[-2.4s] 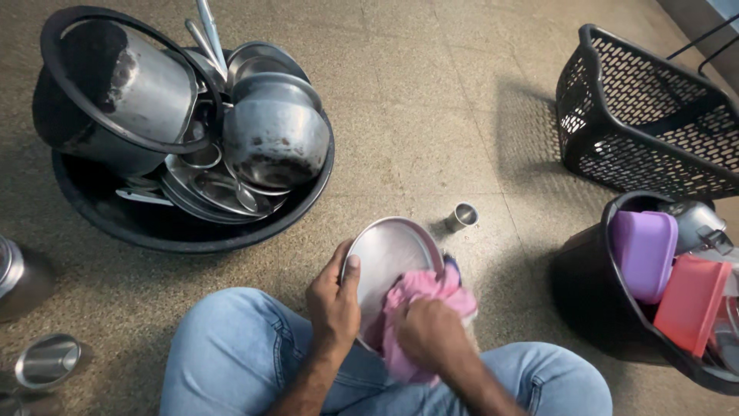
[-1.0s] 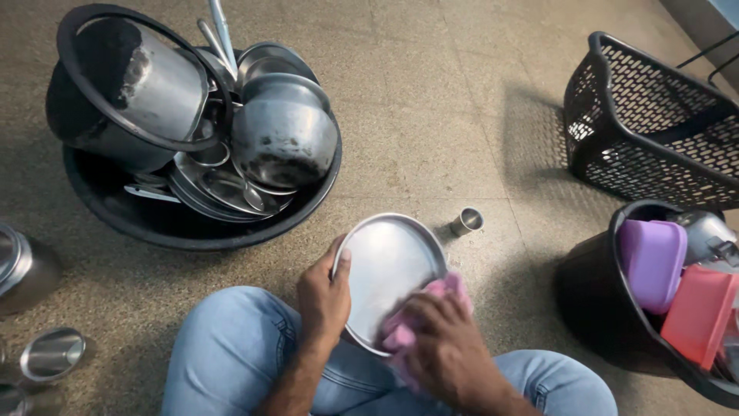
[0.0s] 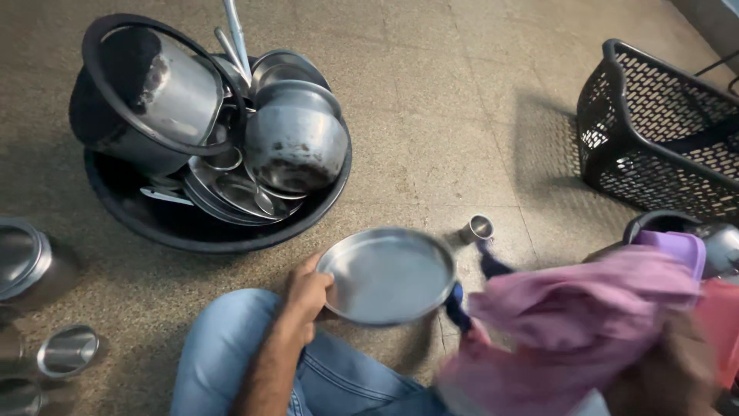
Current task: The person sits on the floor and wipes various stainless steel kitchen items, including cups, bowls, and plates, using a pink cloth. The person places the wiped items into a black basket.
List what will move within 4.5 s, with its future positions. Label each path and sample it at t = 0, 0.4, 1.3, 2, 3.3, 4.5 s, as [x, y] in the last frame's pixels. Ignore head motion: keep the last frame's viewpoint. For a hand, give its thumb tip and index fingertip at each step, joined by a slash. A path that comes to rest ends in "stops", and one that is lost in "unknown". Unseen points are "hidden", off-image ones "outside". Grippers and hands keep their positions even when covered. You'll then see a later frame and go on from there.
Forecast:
round steel plate: [387, 277] [393, 338] [413, 340] [410, 326] [385, 262] [375, 289]
pink cloth: [566, 329] [442, 278] [439, 305] [422, 287] [402, 363] [428, 329]
left hand: [330, 277]/[335, 254] [393, 325]/[403, 333] [392, 303]/[394, 342] [435, 338]/[426, 348] [394, 278]/[390, 283] [314, 268]/[345, 252]
right hand: [630, 303]/[606, 283] [423, 316]/[436, 291] [462, 283]/[449, 252] [443, 293]/[426, 257] [423, 324]/[402, 323] [422, 349]/[424, 316]

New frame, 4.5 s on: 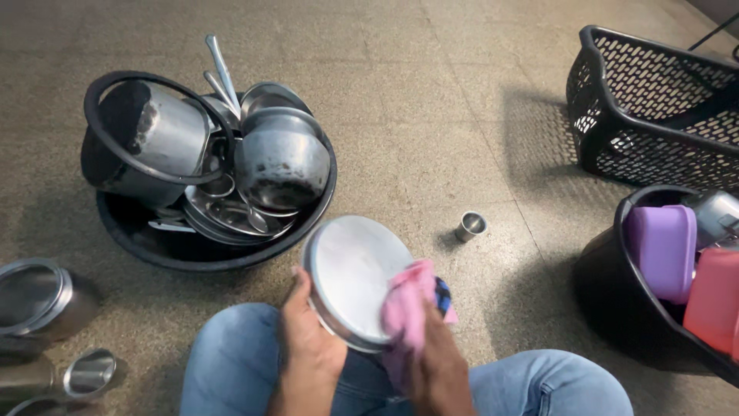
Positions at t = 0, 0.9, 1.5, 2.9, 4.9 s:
round steel plate: [359, 282] [377, 306] [371, 292] [369, 330] outside
pink cloth: [411, 314] [430, 296] [402, 343] [405, 260] [382, 286]
left hand: [298, 267]/[328, 251] [309, 279]/[345, 289] [314, 280]/[358, 272] [304, 295]/[333, 283] outside
right hand: [406, 334]/[406, 302] [422, 262]/[428, 243] [371, 364]/[358, 337] [433, 289]/[426, 271] [176, 312]/[179, 306]

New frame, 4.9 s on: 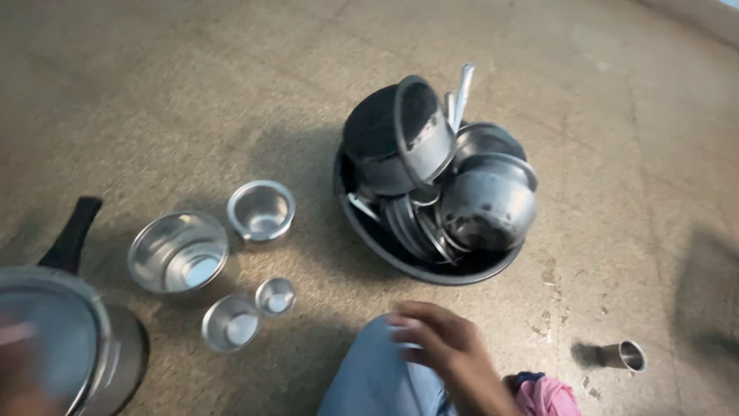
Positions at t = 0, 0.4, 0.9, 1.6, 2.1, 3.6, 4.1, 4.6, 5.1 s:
pink cloth: [545, 396] [545, 396] [545, 396] [545, 396] [545, 396] [545, 396] outside outside outside
round aluminium pot with blackened base: [487, 203] [487, 203] [503, 213] [580, 293] [593, 369] [649, 405] stops
small steel bowl: hidden hidden hidden [599, 305] [589, 378] [518, 326] [566, 355] [620, 396] outside
left hand: [118, 322]/[107, 308] [492, 216]/[485, 203] [550, 184]/[536, 175] [594, 336]/[602, 333] [574, 404]/[588, 402] [487, 306]/[493, 291] [550, 315]/[551, 317] [677, 395]/outside outside
right hand: [412, 328]/[401, 317] [541, 327]/[532, 334] [554, 325]/[542, 318] [645, 331]/[594, 308] [605, 405]/[590, 386] outside/[633, 415] outside outside outside/[682, 388]

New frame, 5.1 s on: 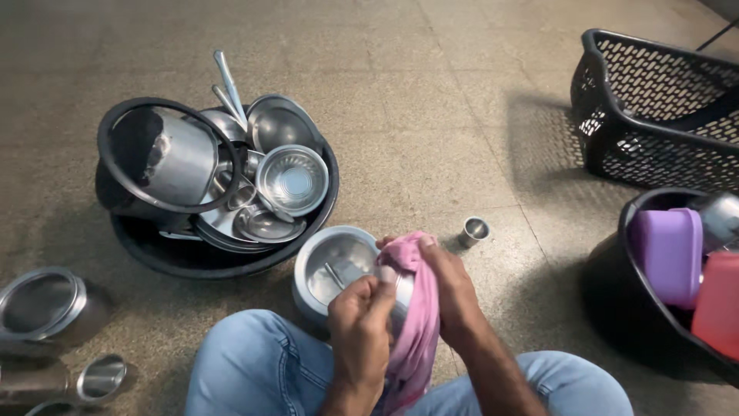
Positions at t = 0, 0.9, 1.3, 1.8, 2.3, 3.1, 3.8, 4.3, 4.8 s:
pink cloth: [413, 312] [405, 325] [515, 258] [483, 282] [379, 326] [445, 318] [420, 332] [422, 323] [566, 323]
small steel bowl: [396, 295] [381, 238] [352, 253] [373, 268] hidden hidden [384, 315] [378, 294] [361, 306]
left hand: [380, 273]/[395, 296] [395, 274]/[397, 275] [325, 257]/[330, 252] [351, 260]/[355, 258] [422, 315]/[416, 317] [450, 341]/[426, 336] [361, 295]/[383, 265] [331, 314]/[371, 299] [329, 311]/[343, 290]
right hand: [425, 242]/[388, 247] [423, 282]/[395, 276] [551, 244]/[513, 227] [459, 326]/[462, 294] [410, 287]/[401, 258] [425, 335]/[394, 328] [412, 312]/[420, 315] [425, 301]/[430, 296] [580, 323]/[577, 294]

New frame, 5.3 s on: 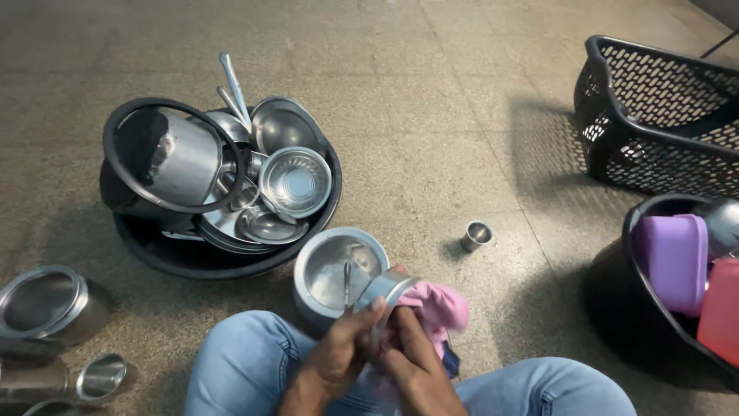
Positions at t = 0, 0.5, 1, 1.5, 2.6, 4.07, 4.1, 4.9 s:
pink cloth: [430, 318] [432, 294] [403, 322] [411, 328] [421, 309] [445, 296] [448, 292] [465, 361]
small steel bowl: [387, 306] [395, 320] [392, 292] [388, 312] [368, 295] hidden hidden [430, 259]
left hand: [368, 297]/[395, 272] [401, 289]/[421, 303] [380, 308]/[395, 260] [381, 289]/[407, 295] [343, 296]/[366, 258] [358, 270]/[409, 284] [360, 271]/[410, 287] [451, 316]/[440, 310]
right hand: [382, 363]/[383, 303] [440, 350]/[413, 320] [413, 335]/[387, 292] [415, 369]/[387, 339] [478, 298]/[463, 289] [403, 332]/[407, 292] [411, 318]/[413, 281] [488, 299]/[463, 304]

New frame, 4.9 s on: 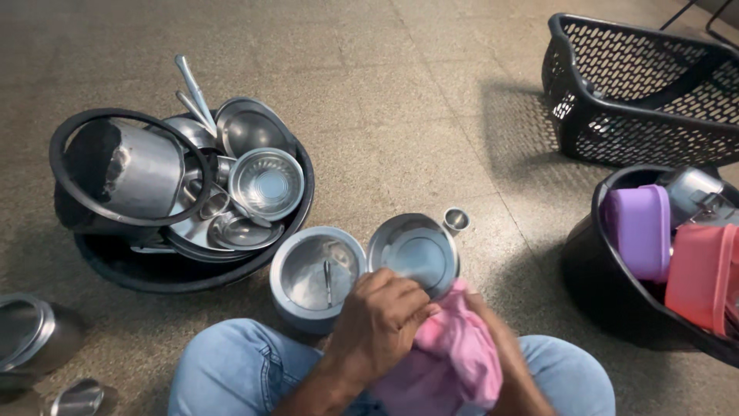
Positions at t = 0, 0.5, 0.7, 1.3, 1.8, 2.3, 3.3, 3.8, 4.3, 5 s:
pink cloth: [445, 358] [488, 323] [488, 323] hidden hidden hidden hidden hidden hidden hidden
small steel bowl: [412, 257] [440, 285] [507, 285] outside outside outside outside outside outside outside
black cup: hidden hidden hidden [732, 170] [732, 170] [734, 171] [733, 160] [722, 146] [718, 148] [726, 152]
translucent plastic lid: hidden hidden [734, 208] [734, 208] [734, 208] [734, 208] [734, 208] [734, 208] outside outside
left hand: [435, 312]/[424, 307] [439, 336]/[447, 324] [504, 339]/[511, 321] outside outside [734, 151]/outside [709, 145]/[712, 143] [691, 151]/[692, 148] [689, 149]/[688, 146] [715, 150]/[700, 143]
right hand: [474, 293]/[450, 299] [476, 308]/[482, 270] [510, 333]/[554, 261] outside outside outside outside outside outside outside

